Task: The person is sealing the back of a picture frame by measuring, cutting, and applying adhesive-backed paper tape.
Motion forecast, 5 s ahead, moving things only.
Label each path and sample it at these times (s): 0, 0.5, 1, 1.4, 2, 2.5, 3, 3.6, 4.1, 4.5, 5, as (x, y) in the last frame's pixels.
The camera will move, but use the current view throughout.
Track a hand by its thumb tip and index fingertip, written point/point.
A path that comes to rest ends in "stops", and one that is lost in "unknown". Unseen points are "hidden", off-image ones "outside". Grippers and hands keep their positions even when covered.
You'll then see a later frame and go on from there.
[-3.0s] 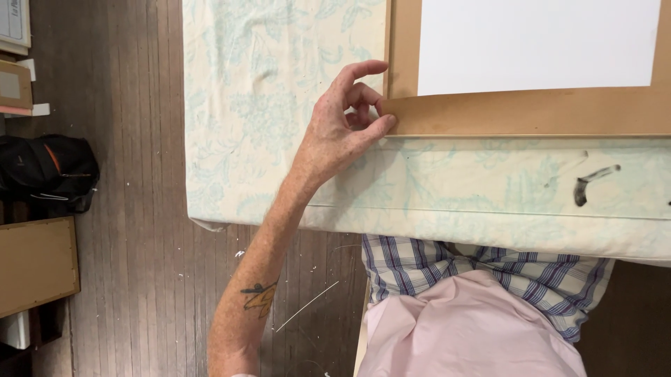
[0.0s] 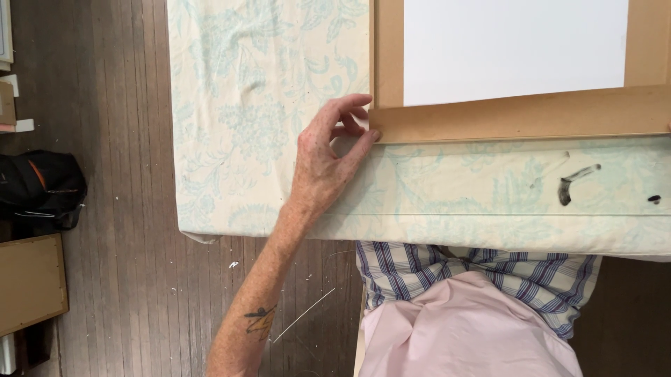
left hand: (376, 134)/(368, 95) (375, 133)/(375, 117) (392, 150)/(389, 135) (406, 135)/(418, 135) (450, 135)/(459, 134) (441, 134)/(456, 136) (445, 129)/(453, 139) (457, 132)/(462, 139) (465, 127)/(470, 135) (513, 125)/(517, 134) (523, 123)/(514, 149)

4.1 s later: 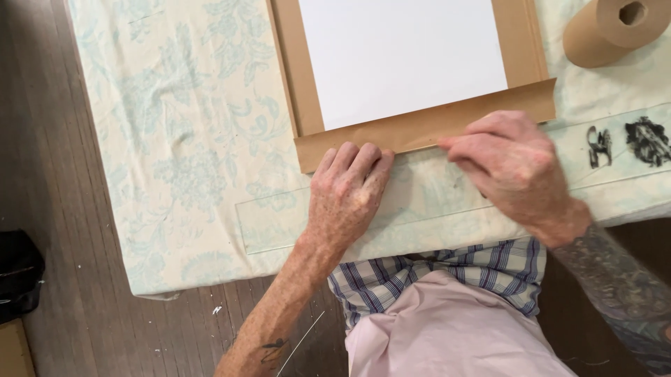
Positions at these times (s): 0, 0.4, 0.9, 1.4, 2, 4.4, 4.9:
strip of brown paper tape: (426, 125) (424, 124) (430, 122) (427, 120) (427, 121) (435, 135) (437, 126)
left hand: (377, 149)/(382, 156) (417, 141)/(422, 148) (424, 137)/(423, 162) (433, 137)/(437, 147) (432, 133)/(430, 162) (379, 359)/(398, 333) (329, 200)/(298, 165)
right hand: (446, 158)/(450, 147) (453, 149)/(460, 144) (452, 144)/(465, 151) (467, 142)/(478, 144) (459, 139)/(476, 154) (524, 305)/(503, 285) (392, 227)/(373, 201)

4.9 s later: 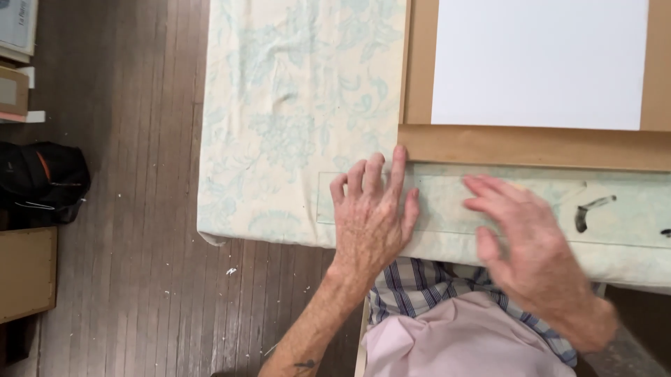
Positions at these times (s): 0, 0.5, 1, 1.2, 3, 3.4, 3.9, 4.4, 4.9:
strip of brown paper tape: (540, 148) (535, 149) (535, 149) (535, 149) (548, 144) (546, 143) (545, 146) (555, 144) (555, 144)
left hand: (414, 191)/(398, 148) (405, 100)/(382, 63) (415, 94)/(392, 60) (421, 93)/(391, 54) (389, 184)/(390, 139) (394, 203)/(400, 148) (397, 198)/(399, 149) (411, 77)/(395, 55) (373, 107)/(381, 53)
right hand: (478, 232)/(467, 201) outside outside outside (477, 204)/(459, 184) (451, 210)/(446, 186) (617, 220)/(651, 164) outside outside

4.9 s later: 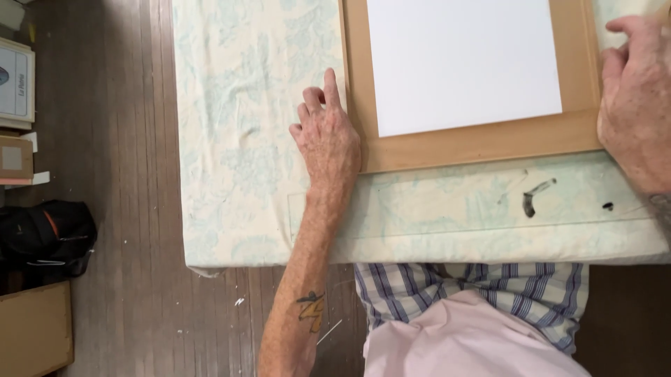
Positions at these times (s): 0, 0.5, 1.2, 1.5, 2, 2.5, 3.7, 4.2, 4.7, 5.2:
wooden picture frame with white backing sheet: (463, 47) (463, 47) (463, 47) (462, 21) (478, 33) (471, 55) stops
yellow and black utility knife: hidden hidden outside outside (590, 198) (432, 223) (404, 214) (403, 210) (405, 218) (409, 236)
left hand: (329, 122)/(327, 72) (341, 92)/(323, 66) (364, 157)/(351, 167) (362, 176)/(354, 164) (389, 168)/(380, 171) (389, 161)/(374, 138) (386, 159)/(378, 138) (381, 157)/(372, 141) (377, 159)/(372, 139) (375, 159)/(371, 140)
right hand: (617, 44)/(617, 22) (617, 26)/(613, 19) outside outside (578, 248)/(606, 203) (417, 212)/(414, 203) (393, 207)/(382, 195) (394, 204)/(382, 193) (394, 211)/(385, 203) (396, 232)/(388, 220)

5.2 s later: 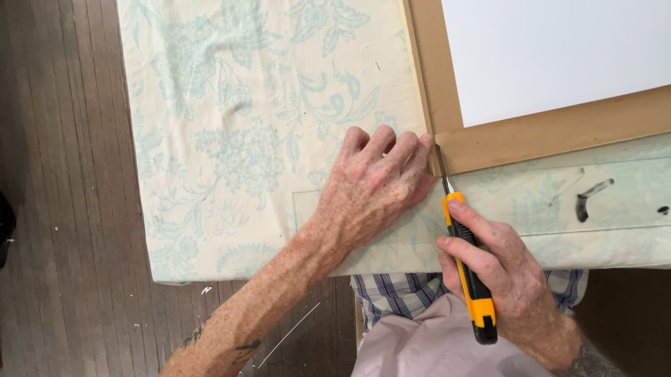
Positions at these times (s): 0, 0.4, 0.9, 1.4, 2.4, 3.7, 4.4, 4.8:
wooden picture frame with white backing sheet: (564, 42) (564, 42) (564, 42) outside outside stops
yellow and black utility knife: (469, 260) (478, 284) outside outside outside outside outside outside
left hand: (422, 161)/(421, 138) (422, 160)/(420, 140) (435, 177)/(423, 143) (436, 184)/(424, 146) outside (659, 110)/(669, 71) (657, 111)/(661, 75) (654, 112)/(658, 76)
right hand: (445, 251)/(443, 240) (453, 273)/(451, 261) (648, 296)/outside outside outside outside (662, 188)/outside (664, 192)/outside

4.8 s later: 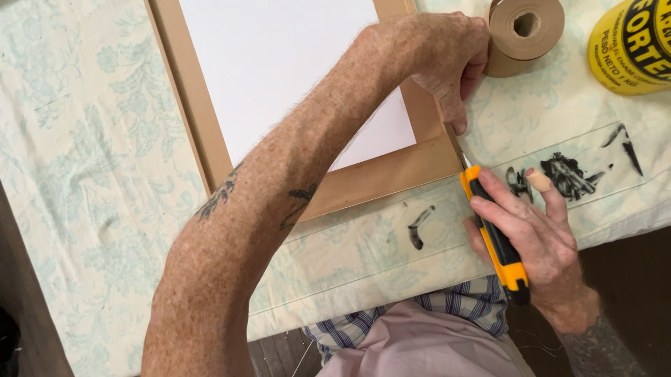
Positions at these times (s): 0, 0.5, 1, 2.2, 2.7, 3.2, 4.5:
yellow and black utility knife: (493, 226) (495, 231) (493, 227) (508, 263) (521, 285) outside (648, 142)
left hand: (457, 137)/(453, 104) (459, 138)/(452, 102) (459, 138)/(453, 101) (460, 141)/(454, 103) (461, 139)/(453, 106) (462, 118)/(481, 100) (255, 246)/(247, 241)
right hand: (470, 213)/(478, 202) (471, 217)/(483, 204) (468, 213)/(479, 199) (480, 247)/(492, 234) (492, 267)/(498, 249) outside (458, 186)/(475, 162)

